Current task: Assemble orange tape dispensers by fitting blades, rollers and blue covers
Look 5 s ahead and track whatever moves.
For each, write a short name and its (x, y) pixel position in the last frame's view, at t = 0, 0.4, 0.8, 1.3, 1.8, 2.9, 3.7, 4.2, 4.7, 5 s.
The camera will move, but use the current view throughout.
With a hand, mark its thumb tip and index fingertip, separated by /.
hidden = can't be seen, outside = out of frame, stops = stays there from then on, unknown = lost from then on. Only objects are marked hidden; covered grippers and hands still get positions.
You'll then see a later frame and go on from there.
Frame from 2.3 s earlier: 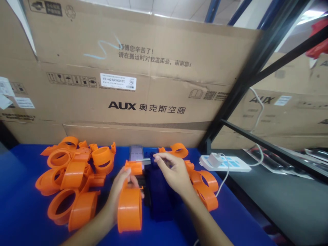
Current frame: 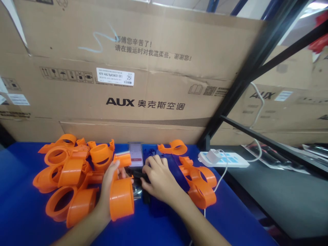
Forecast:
orange tape dispenser body: hidden (126, 194) (133, 202) (130, 209) (129, 206) (131, 206) stops
metal cutter blade: hidden (128, 155) (135, 159) (135, 163) (130, 162) stops
black roller: (140, 174) (143, 160) (137, 164) (135, 168) (131, 166) stops
right hand: (143, 176)/(145, 174) (148, 165)/(147, 162) (144, 169)/(142, 163) (146, 168)/(143, 158) (172, 156)/(175, 154) (147, 164)/(150, 164) (149, 159)/(155, 167) (149, 160)/(155, 171) (150, 162)/(153, 168) (150, 160)/(157, 169)

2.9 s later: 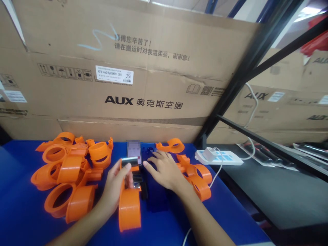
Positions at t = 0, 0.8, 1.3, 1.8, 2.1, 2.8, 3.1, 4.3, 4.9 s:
blue plastic cover: hidden hidden hidden hidden hidden hidden (153, 157) (137, 161) (135, 160)
right hand: (145, 161)/(148, 161) (148, 157)/(153, 164) (147, 158)/(153, 168) (148, 159)/(152, 166) (149, 158)/(155, 166) (151, 157)/(157, 164) (153, 152)/(156, 159) (141, 165)/(135, 157) (141, 165)/(134, 157)

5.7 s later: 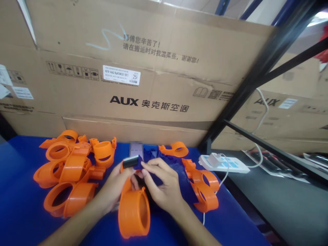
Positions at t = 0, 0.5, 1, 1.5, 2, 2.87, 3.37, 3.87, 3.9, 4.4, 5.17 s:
orange tape dispenser body: (133, 203) (134, 217) (138, 210) (137, 212) (141, 205) (144, 209) (153, 208) (141, 194) (143, 195) (144, 189) (138, 179)
black roller: (131, 163) (136, 170) hidden hidden hidden hidden hidden hidden hidden hidden hidden
blue plastic cover: (140, 163) (146, 175) (141, 168) (139, 170) (135, 165) (134, 167) (135, 164) (135, 160) (136, 161) (140, 165) (141, 163)
left hand: (137, 166)/(137, 170) (146, 184)/(134, 158) (143, 169)/(147, 161) (144, 168)/(146, 163) (137, 163)/(144, 169) (135, 163)/(147, 173) unknown
right hand: (147, 170)/(141, 164) (147, 171)/(140, 159) (143, 165)/(146, 160) (143, 165)/(145, 156) (155, 156)/(152, 155) (161, 154)/(169, 168) (148, 170)/(152, 170) (142, 172)/(138, 153) (143, 171)/(139, 153) (143, 170)/(139, 157) (142, 171)/(143, 153)

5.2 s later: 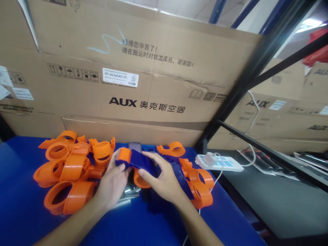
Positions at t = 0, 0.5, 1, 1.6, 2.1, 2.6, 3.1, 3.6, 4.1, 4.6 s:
orange tape dispenser body: (136, 171) (135, 159) (133, 158) (146, 176) (140, 168) (124, 152) (126, 151) (117, 153) stops
blue plastic cover: (139, 161) (140, 169) (138, 170) (144, 151) (139, 154) (125, 137) (127, 141) hidden hidden hidden
orange tape dispenser body: (103, 150) (103, 150) (103, 150) (103, 150) (103, 150) hidden hidden hidden (104, 144) (113, 134)
left hand: (124, 162)/(121, 146) (133, 166)/(126, 153) unknown
right hand: (140, 169)/(141, 151) (142, 174)/(143, 159) (141, 176)/(141, 158) (151, 159)/(147, 165) (162, 153)/(152, 149) (170, 155)/(160, 147) (168, 157)/(156, 150) (165, 160)/(151, 156) (166, 159)/(151, 156) (163, 156)/(153, 153)

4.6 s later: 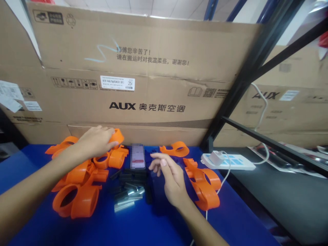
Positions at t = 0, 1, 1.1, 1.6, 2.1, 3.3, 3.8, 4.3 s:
orange tape dispenser body: (114, 139) (142, 169) (137, 173) (129, 178) (131, 183) (132, 186) (131, 185) hidden
left hand: (118, 142)/(113, 138) (136, 154)/(143, 155) (132, 153)/(136, 159) (126, 155)/(131, 165) (130, 158)/(132, 165) (132, 160)/(135, 167) (131, 158)/(133, 165) unknown
right hand: (161, 158)/(152, 155) (146, 163)/(144, 159) (149, 164)/(148, 161) (142, 197)/(142, 199) (157, 162)/(156, 163) (157, 154)/(156, 153) stops

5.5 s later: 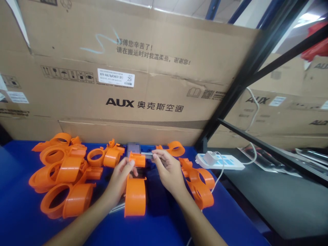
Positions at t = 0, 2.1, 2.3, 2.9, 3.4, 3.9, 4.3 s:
orange tape dispenser body: (135, 188) (124, 178) (129, 181) (137, 191) (140, 189) (129, 190) (129, 191)
metal cutter blade: (147, 155) (126, 144) (130, 147) (140, 154) (139, 153) (132, 154) (131, 153)
black roller: hidden (141, 166) (149, 154) (143, 159) (140, 158) (133, 158) (132, 157)
left hand: (133, 159)/(134, 169) (119, 151)/(122, 166) (125, 156)/(126, 170) (138, 164)/(138, 165) (138, 163)/(138, 167) (126, 155)/(132, 169) (127, 155)/(132, 166)
right hand: (154, 155)/(152, 150) (145, 168)/(144, 166) (151, 159)/(151, 154) (149, 163)/(145, 157) (147, 163)/(145, 152) (149, 163)/(141, 158) (147, 161)/(148, 150)

